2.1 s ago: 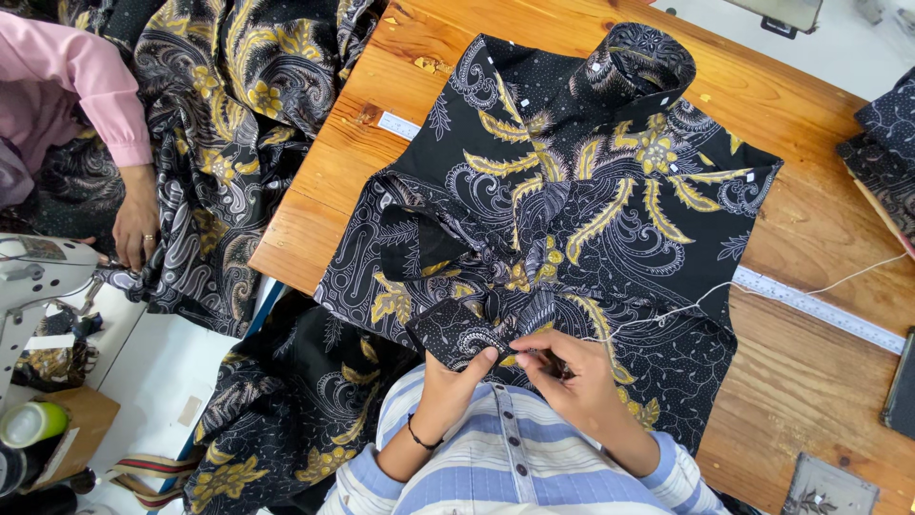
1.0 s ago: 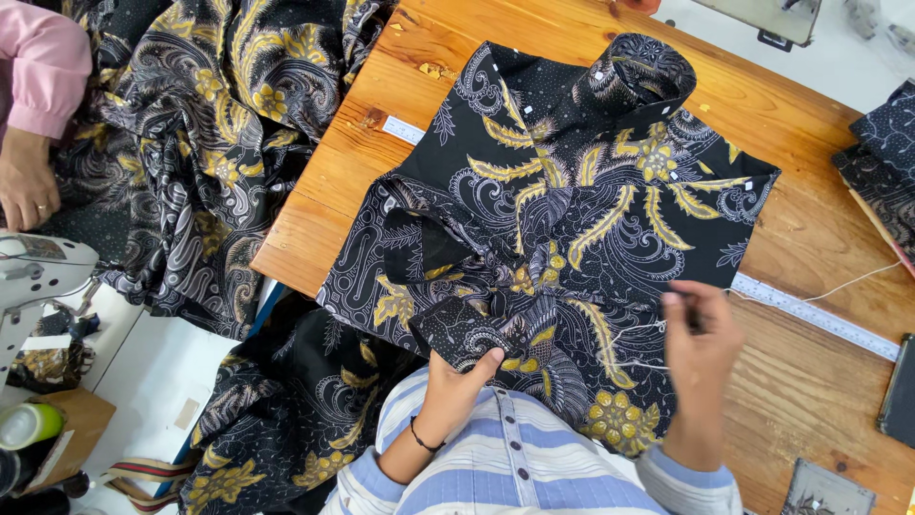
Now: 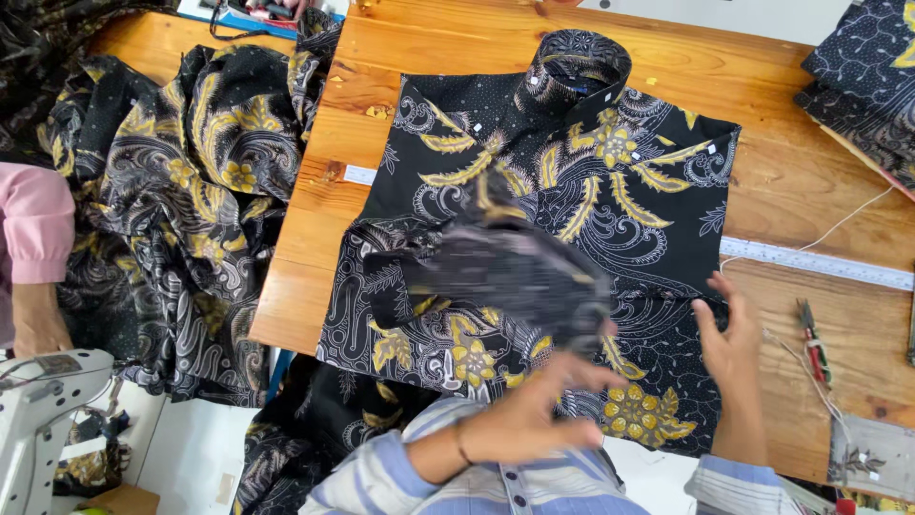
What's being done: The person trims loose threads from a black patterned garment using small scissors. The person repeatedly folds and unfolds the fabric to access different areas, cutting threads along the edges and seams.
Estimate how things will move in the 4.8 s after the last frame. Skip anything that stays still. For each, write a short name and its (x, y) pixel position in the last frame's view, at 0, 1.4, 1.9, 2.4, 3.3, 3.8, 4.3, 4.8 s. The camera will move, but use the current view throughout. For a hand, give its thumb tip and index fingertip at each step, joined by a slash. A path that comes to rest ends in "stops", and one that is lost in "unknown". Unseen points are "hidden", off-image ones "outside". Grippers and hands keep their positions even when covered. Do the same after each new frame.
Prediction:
black and gold batik shirt: (536, 250) (543, 223) (546, 227) (542, 229) (542, 243) (532, 231) (547, 234) (521, 149)
small red and green thread scissors: (814, 343) (814, 343) hidden hidden (846, 328) stops
left hand: (568, 423)/(586, 361) (371, 287)/(375, 269) (428, 324)/(420, 316) (418, 304)/(410, 293) (412, 207)/(410, 189) (425, 238)/(447, 200) (474, 223)/(484, 163) (415, 255)/(395, 241)
right hand: (710, 308)/(733, 282) (744, 365)/(744, 345) unknown

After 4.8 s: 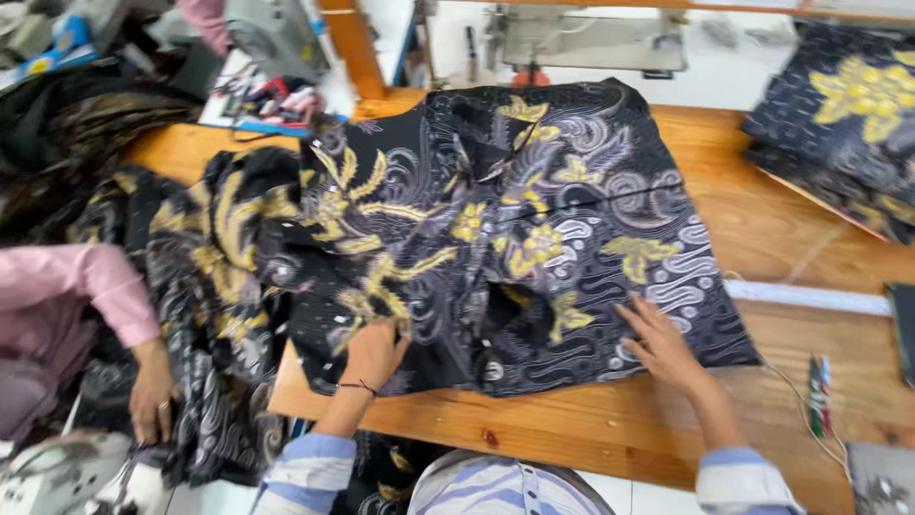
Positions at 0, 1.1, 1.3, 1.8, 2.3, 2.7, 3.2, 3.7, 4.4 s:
black and gold batik shirt: (500, 243) (516, 325) (502, 311) (495, 326) (492, 310) (485, 312) (482, 317) (437, 336) (471, 323)
white string: (772, 343) (807, 294) (812, 287) (729, 231) (887, 252) (791, 278) stops
left hand: (406, 335)/(390, 322) (257, 351)/(275, 339) (285, 301)/(306, 286) (292, 317)/(302, 313) (386, 264)/(347, 240) (466, 247)/(457, 248) (457, 253)/(446, 249) (536, 304)/(524, 285) (584, 325)/(602, 320)
right hand: (629, 335)/(629, 303) (849, 246)/(866, 233) (714, 203)/(785, 172) (756, 200)/(754, 201) outside (574, 241)/(556, 223) (583, 230)/(601, 198) (633, 324)/(635, 303) (764, 320)/(766, 314)

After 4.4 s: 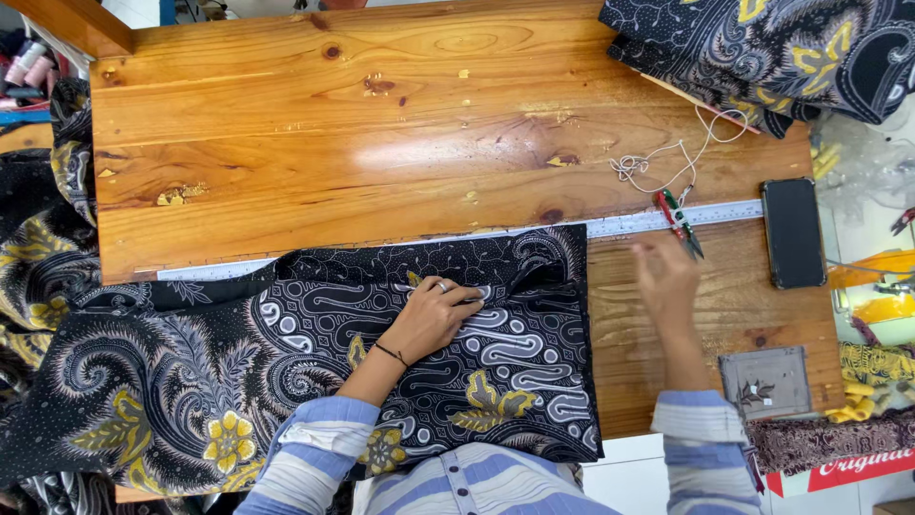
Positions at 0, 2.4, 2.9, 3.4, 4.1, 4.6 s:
black and gold batik shirt: (329, 365) (193, 414) (250, 390) (251, 408) (243, 399) (241, 399)
small red and green thread scissors: (678, 223) hidden hidden (419, 295) (385, 300) (378, 291)
left hand: (460, 317)/(478, 306) (282, 301)/(280, 276) (352, 297)/(346, 297) (342, 311)/(335, 309) (365, 307)/(360, 293) (361, 306)/(356, 293)

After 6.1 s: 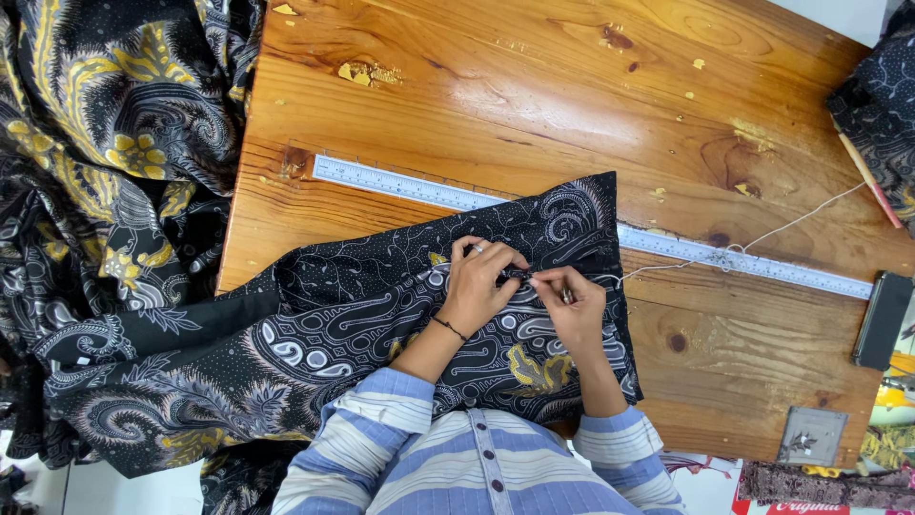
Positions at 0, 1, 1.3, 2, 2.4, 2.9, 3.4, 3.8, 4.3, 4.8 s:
small red and green thread scissors: (563, 293) (644, 295) (561, 271) (598, 351) (562, 360) (602, 359) (594, 364) (589, 366) (641, 374) (602, 373)
left hand: (516, 277)/(520, 268) (515, 272)/(512, 263) (515, 285)/(506, 259) (517, 315)/(534, 312) (519, 316)/(534, 314) (517, 317)/(533, 314) (527, 323)/(543, 320) (529, 332)/(545, 328) (524, 330)/(544, 330) (532, 336)/(546, 328)
right hand: (536, 279)/(539, 273) (629, 278)/(619, 300) (550, 267)/(553, 256) (584, 323)/(585, 314) (546, 333)/(549, 326) (583, 342)/(583, 337) (573, 352)/(578, 352) (568, 346)/(574, 343) (620, 359)/(615, 378) (573, 359)/(579, 359)

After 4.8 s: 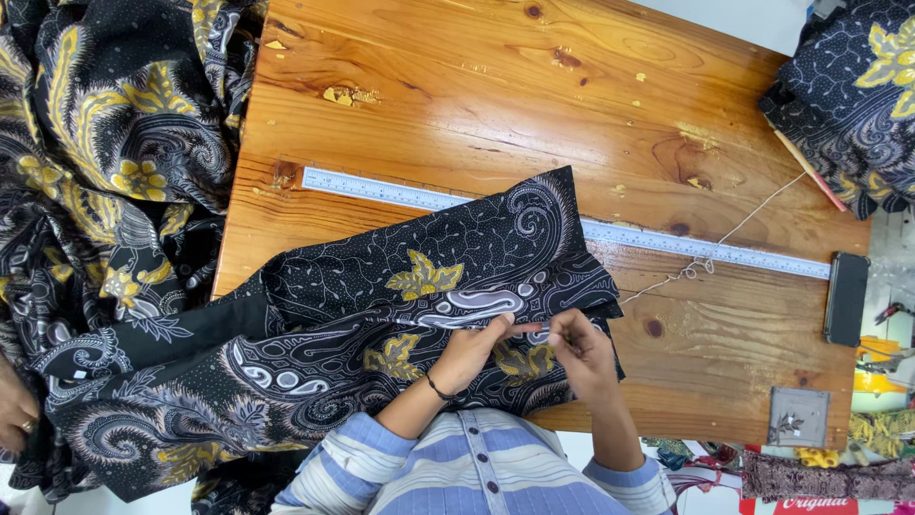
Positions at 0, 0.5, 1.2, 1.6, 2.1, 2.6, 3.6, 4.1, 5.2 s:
small red and green thread scissors: (575, 343) (571, 339) (573, 339) (607, 327) (578, 349) (577, 347) (575, 345) (581, 345) (571, 331)
right hand: (547, 333)/(552, 332) (550, 327)/(555, 322) (549, 325)/(554, 325) (588, 323)/(584, 325) (562, 349)/(568, 348) (560, 345)/(573, 344) (556, 342)/(571, 338) (564, 337)/(576, 339) (546, 323)/(557, 317)

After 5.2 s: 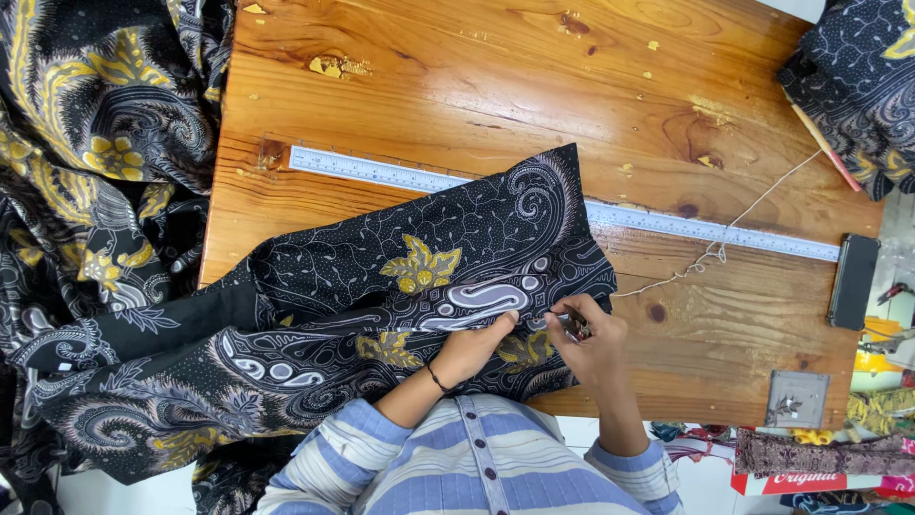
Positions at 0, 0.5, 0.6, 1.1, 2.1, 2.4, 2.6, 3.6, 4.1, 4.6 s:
black and gold batik shirt: (340, 326) (353, 317) (356, 315) (363, 304) (349, 289) (350, 289) (349, 286) (346, 288) stops
small red and green thread scissors: (575, 326) (597, 235) (585, 182) (546, 169) (533, 172) (525, 184) (516, 178) (517, 178) (526, 186) (501, 175)
left hand: (513, 317)/(515, 309) (516, 264)/(539, 265) (503, 199)/(522, 197) (496, 185)/(483, 173) (488, 172)/(475, 166) (490, 166)/(477, 164) stops
right hand: (549, 317)/(560, 312) (586, 226)/(591, 216) (575, 179)/(579, 165) (526, 165)/(537, 165) (511, 167)/(519, 161) (507, 180)/(525, 185) (501, 172)/(517, 170) (503, 177)/(509, 180) (513, 185)/(523, 188) (488, 166)/(501, 171)

